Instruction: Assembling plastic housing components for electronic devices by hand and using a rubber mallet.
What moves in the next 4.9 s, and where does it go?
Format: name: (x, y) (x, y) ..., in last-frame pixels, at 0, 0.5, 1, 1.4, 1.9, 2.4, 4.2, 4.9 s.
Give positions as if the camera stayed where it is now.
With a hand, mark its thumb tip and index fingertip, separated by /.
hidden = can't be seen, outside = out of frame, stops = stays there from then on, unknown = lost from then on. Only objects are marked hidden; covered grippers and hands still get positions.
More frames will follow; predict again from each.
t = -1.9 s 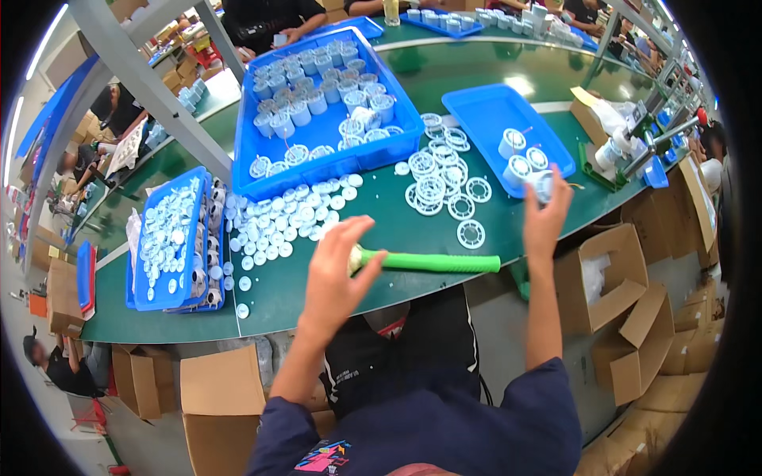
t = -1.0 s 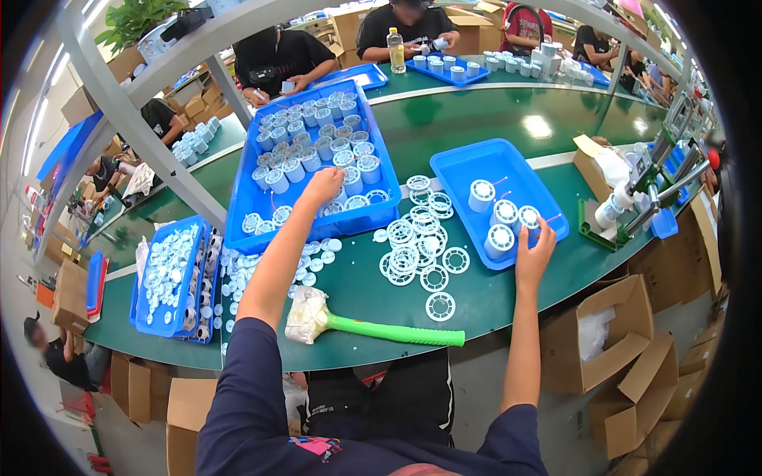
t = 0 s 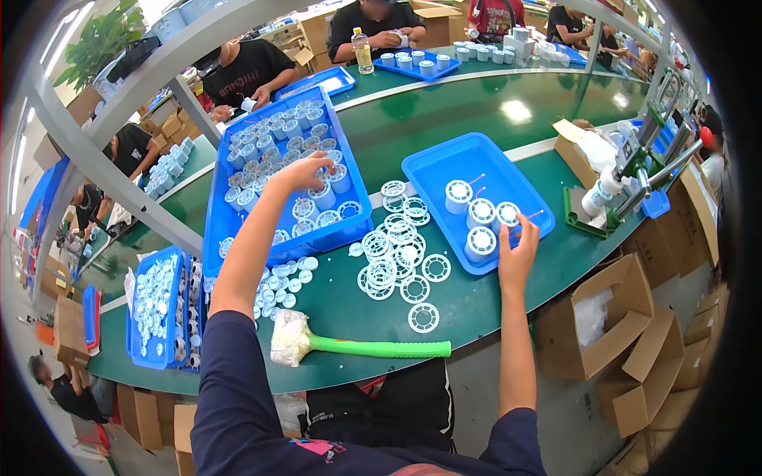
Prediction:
green-handled mallet with wrapped white head: (348, 345) (348, 345) (348, 345) (342, 339) (414, 338) (400, 335) stops
pale blue cylindrical housing with yellow wire: hidden hidden hidden hidden (267, 361) (275, 369) (292, 385) (366, 249)
pale blue cylindrical housing with red wire: hidden hidden hidden (310, 186) (273, 337) stops
left hand: (319, 189)/(331, 172) (319, 192)/(330, 174) (322, 201)/(332, 183) (298, 185)/(306, 162) (256, 359)/(264, 337) (283, 385)/(264, 378) (281, 383)/(284, 380) (274, 376)/(273, 373)
right hand: (504, 228)/(516, 216) (503, 226)/(515, 216) (530, 235)/(544, 227) (340, 345)/(334, 319) (428, 346)/(417, 326) (326, 357)/(317, 342) (297, 395)/(290, 365) (359, 265)/(372, 224)

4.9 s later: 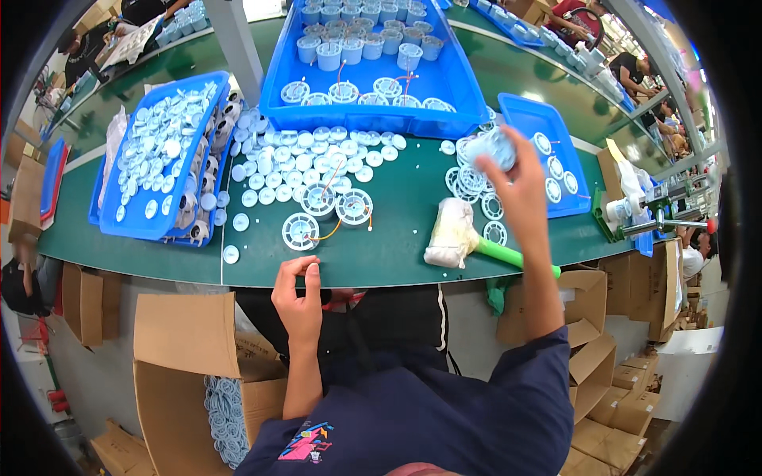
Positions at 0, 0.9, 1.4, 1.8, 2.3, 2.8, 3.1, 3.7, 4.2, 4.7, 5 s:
pale blue cylindrical housing with yellow wire: (492, 151) (305, 79) (218, 50) (165, 91) (108, 166) (96, 238) (100, 242) (406, 76) (599, 218) (591, 241) (590, 239)
left hand: (316, 264)/(313, 260) (336, 256)/(331, 254) (346, 254)/(340, 252) (356, 253)/(348, 247) (357, 250)/(350, 245) (358, 245)/(352, 240) (359, 246)/(354, 241) (327, 256)/(326, 252) (310, 257)/(309, 253) (305, 261)/(277, 245) (324, 244)/(290, 219)
right hand: (481, 163)/(501, 132) (301, 89)/(311, 57) (205, 61)/(228, 36) (160, 95)/(175, 69) (106, 175)/(107, 142) (89, 238)/(98, 215) (92, 237)/(100, 214) (410, 109)/(423, 52) (586, 229)/(611, 211) (578, 235)/(600, 243) (563, 258)/(574, 252)

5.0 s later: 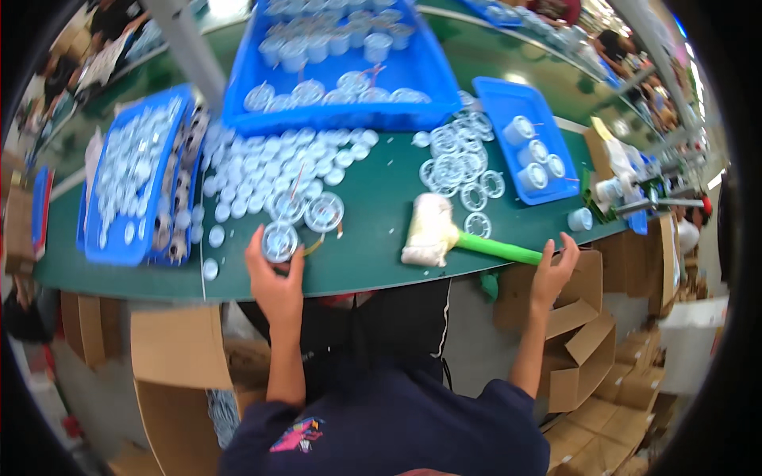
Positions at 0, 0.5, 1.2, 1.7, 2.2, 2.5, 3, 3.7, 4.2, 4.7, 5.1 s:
pale blue cylindrical housing with yellow wire: (280, 243) (295, 272) (306, 281) (314, 278) (319, 275) (320, 274) (322, 263) stops
pale blue cylindrical housing with red wire: (323, 212) (323, 212) (323, 212) (323, 212) (323, 212) (323, 212) (323, 212) (323, 212) (339, 214) stops
small white plastic disc: hidden hidden hidden hidden (344, 252) (319, 270) (329, 258) (334, 254) stops
small white plastic disc: hidden hidden hidden hidden (364, 152) (364, 152) (364, 152) (352, 155) (330, 165) (347, 173) (337, 210)
left hand: (298, 252)/(262, 229) (325, 278)/(279, 245) (329, 285)/(310, 256) (334, 289)/(312, 251) (346, 282)/(311, 254) (342, 282)/(309, 254) (345, 270)/(314, 244) (314, 268)/(292, 244) (349, 244)/(338, 218) (346, 243)/(332, 215) (300, 208)/(281, 182)
right hand: (550, 242)/(562, 235) (447, 238)/(448, 201) (355, 171)/(346, 156) (348, 168)/(352, 166) (349, 240)/(338, 237) (328, 268)/(322, 257) (402, 169)/(399, 154) (361, 150)/(359, 152) (337, 154)/(334, 167) (354, 161)/(358, 169) (335, 202)/(346, 193)

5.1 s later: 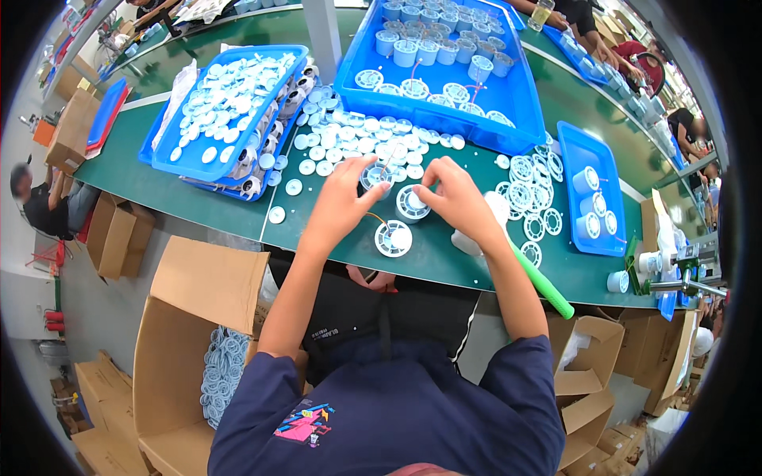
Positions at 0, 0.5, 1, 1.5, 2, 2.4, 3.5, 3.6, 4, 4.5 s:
pale blue cylindrical housing with yellow wire: (393, 238) (393, 238) (393, 238) (393, 238) (393, 238) (401, 240) (374, 246) (373, 245) (375, 250) (386, 253)
small white plastic disc: (401, 238) (401, 238) (401, 238) (401, 238) (401, 238) (405, 241) (379, 246) (377, 246) (387, 252) (399, 257)
small white plastic disc: (416, 200) (420, 199) (427, 188) (409, 201) stops
pale blue slotted plastic ring: hidden hidden hidden hidden hidden hidden (422, 237) (421, 236) (418, 246) (393, 256)
left hand: (384, 187)/(373, 159) (390, 193)/(374, 159) (383, 200)/(356, 166) (378, 245)/(355, 218) (369, 249)/(344, 225) (407, 262)/(388, 225) (382, 267)/(363, 232) (383, 269)/(362, 233) (393, 271)/(367, 235) (405, 274)/(377, 235)
right hand: (417, 192)/(428, 187) (395, 151)/(402, 156) (421, 167)/(416, 159) (423, 163)/(425, 156) (398, 157)/(392, 146) (473, 146)/(468, 135) (418, 256)/(435, 225) (414, 263)/(434, 226) (410, 264)/(430, 230) (387, 276)/(397, 237)

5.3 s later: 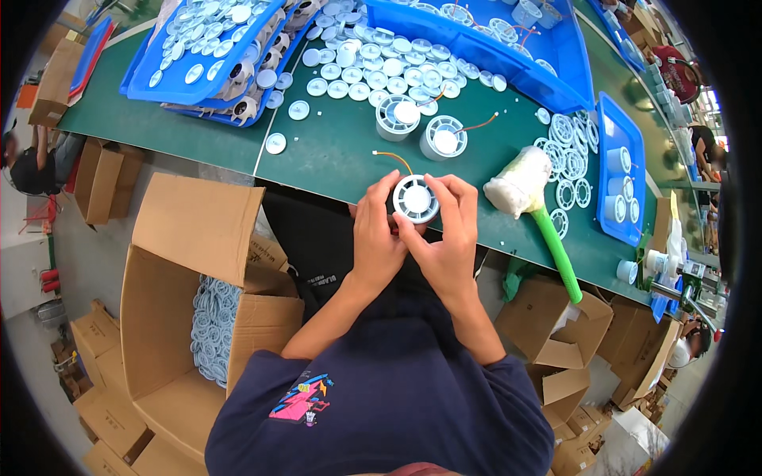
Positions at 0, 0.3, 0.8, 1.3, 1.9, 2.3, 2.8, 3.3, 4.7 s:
green-handled mallet with wrapped white head: (541, 214) (541, 214) (540, 215) (566, 229) (547, 281) (528, 250) (554, 209) (532, 189) (532, 189)
pale blue cylindrical housing with yellow wire: (414, 200) (422, 200) (475, 206) (476, 211) (475, 210) (474, 209) (473, 209) (456, 199) (633, 191)
pale blue cylindrical housing with red wire: (443, 138) (443, 138) (443, 138) (443, 138) (443, 138) (443, 138) (443, 138) (443, 138) (441, 179)
small white plastic disc: (416, 200) (424, 200) (480, 204) (483, 209) (480, 207) (479, 208) (477, 209) (475, 198) hidden
small white plastic disc: (444, 142) (444, 142) (444, 142) (444, 142) (444, 142) (444, 142) (444, 142) (444, 142) (440, 181)
pale blue slotted plastic ring: (416, 199) (423, 199) (473, 205) (472, 213) (476, 212) (475, 211) (475, 209) (450, 199) (634, 191)
left hand: (426, 222)/(392, 174) (440, 226)/(408, 178) (481, 231)/(470, 176) (478, 235)/(475, 177) (473, 233)/(468, 167) (475, 232)/(461, 164) (471, 232)/(459, 173) (471, 225)/(453, 169) (445, 197)/(429, 156)
right hand: (403, 219)/(428, 179) (431, 216)/(457, 180) (530, 217)/(545, 201) (549, 236)/(552, 228) (535, 285)/(549, 261) (518, 264)/(533, 213) (541, 219)/(554, 192) (488, 226)/(532, 183) (560, 180)/(561, 180)

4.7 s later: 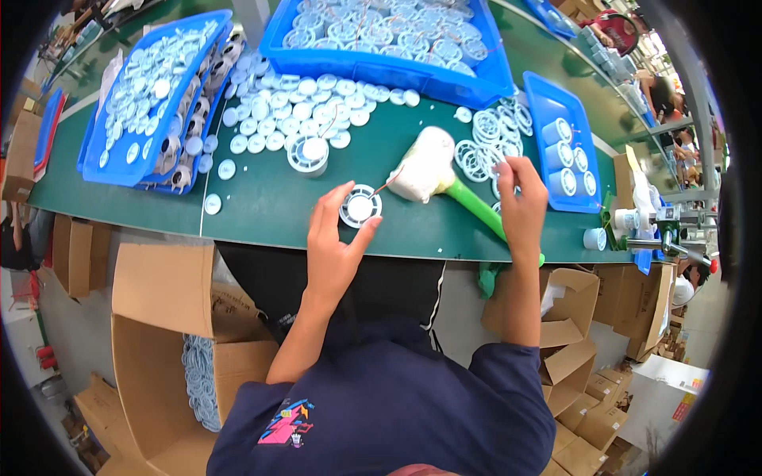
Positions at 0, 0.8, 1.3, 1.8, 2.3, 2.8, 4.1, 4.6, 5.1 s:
green-handled mallet with wrapped white head: (457, 190) (457, 190) (457, 190) (457, 190) (457, 190) (457, 190) (468, 275) (423, 238) (438, 204)
pale blue cylindrical housing with red wire: (360, 206) (363, 213) (363, 217) (364, 217) (365, 219) stops
pale blue slotted plastic ring: hidden (420, 238) (369, 215) (371, 215) (372, 216) (376, 215) (380, 214) stops
left hand: (374, 220)/(349, 186) (383, 231)/(347, 188) (375, 232)/(343, 190) (374, 236)/(346, 191) (380, 234)/(346, 194) (391, 239)/(353, 197) (385, 238)/(339, 193) (387, 240)/(341, 194) (387, 235)/(354, 202)
right hand: (492, 172)/(493, 172) (407, 255)/(421, 220) (359, 239)/(364, 195) (362, 238)/(371, 195) (358, 236)/(379, 197) (378, 231)/(398, 194) (464, 280)/(468, 248) (422, 257)/(423, 210) (442, 217)/(447, 186)

